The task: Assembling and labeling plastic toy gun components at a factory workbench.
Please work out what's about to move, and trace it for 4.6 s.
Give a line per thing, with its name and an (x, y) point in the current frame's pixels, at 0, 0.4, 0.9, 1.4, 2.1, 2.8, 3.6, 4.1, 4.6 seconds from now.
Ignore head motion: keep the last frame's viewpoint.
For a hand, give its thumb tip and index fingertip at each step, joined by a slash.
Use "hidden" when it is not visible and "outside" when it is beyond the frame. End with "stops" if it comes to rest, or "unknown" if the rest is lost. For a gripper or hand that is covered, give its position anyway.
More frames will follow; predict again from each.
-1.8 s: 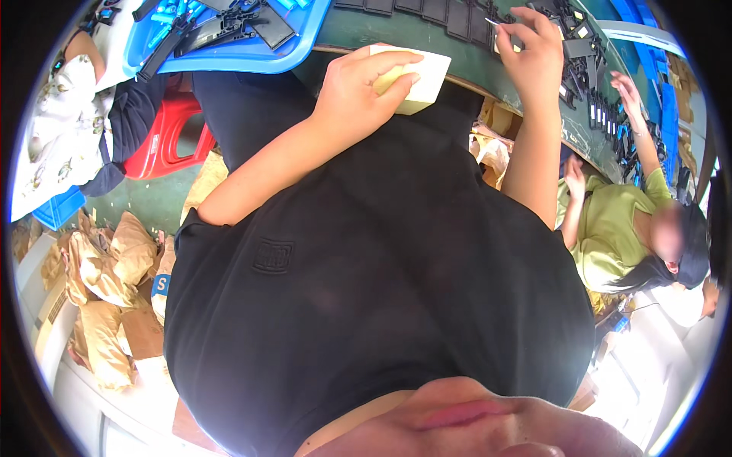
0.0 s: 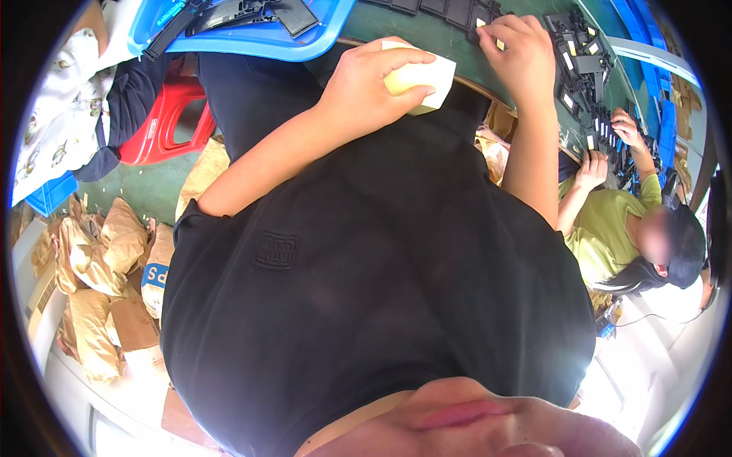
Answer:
yellow sticker backing sheet: (421, 78) (422, 72) (410, 82) (403, 74) (411, 85) (410, 73) (399, 81) (406, 102) (406, 87)
left hand: (427, 85)/(432, 58) (424, 82)/(427, 55) (428, 86)/(425, 67) (432, 81)/(416, 57) (426, 90)/(422, 70) (423, 78)/(426, 46) (427, 91)/(419, 54) (420, 117)/(409, 99) (418, 118)/(409, 94)
right hand: (482, 30)/(487, 29) (473, 43)/(476, 35) (431, 82)/(433, 80) (425, 72)/(433, 76) (478, 11)/(481, 11) (447, 60)/(444, 46) (418, 81)/(426, 79) (426, 97)/(431, 97) (443, 65)/(430, 71)

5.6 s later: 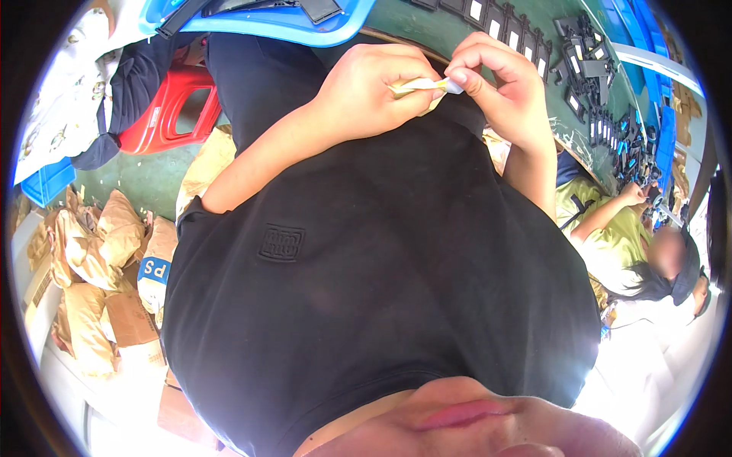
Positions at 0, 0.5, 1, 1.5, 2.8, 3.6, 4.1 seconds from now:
yellow sticker backing sheet: (421, 88) (416, 80) (411, 78) (412, 80) (404, 80) (404, 86) (445, 79)
small white label: (454, 86) outside outside outside outside outside outside
left hand: (435, 95)/(432, 84) (424, 82)/(423, 73) (417, 79)/(415, 71) (419, 82)/(416, 74) (421, 85)/(406, 77) (422, 114)/(411, 53) (428, 93)/(421, 19)
right hand: (450, 76)/(449, 74) outside outside (460, 7)/(457, 1) (451, 0)/(457, 0) (427, 24)/outside (476, 70)/(467, 37)

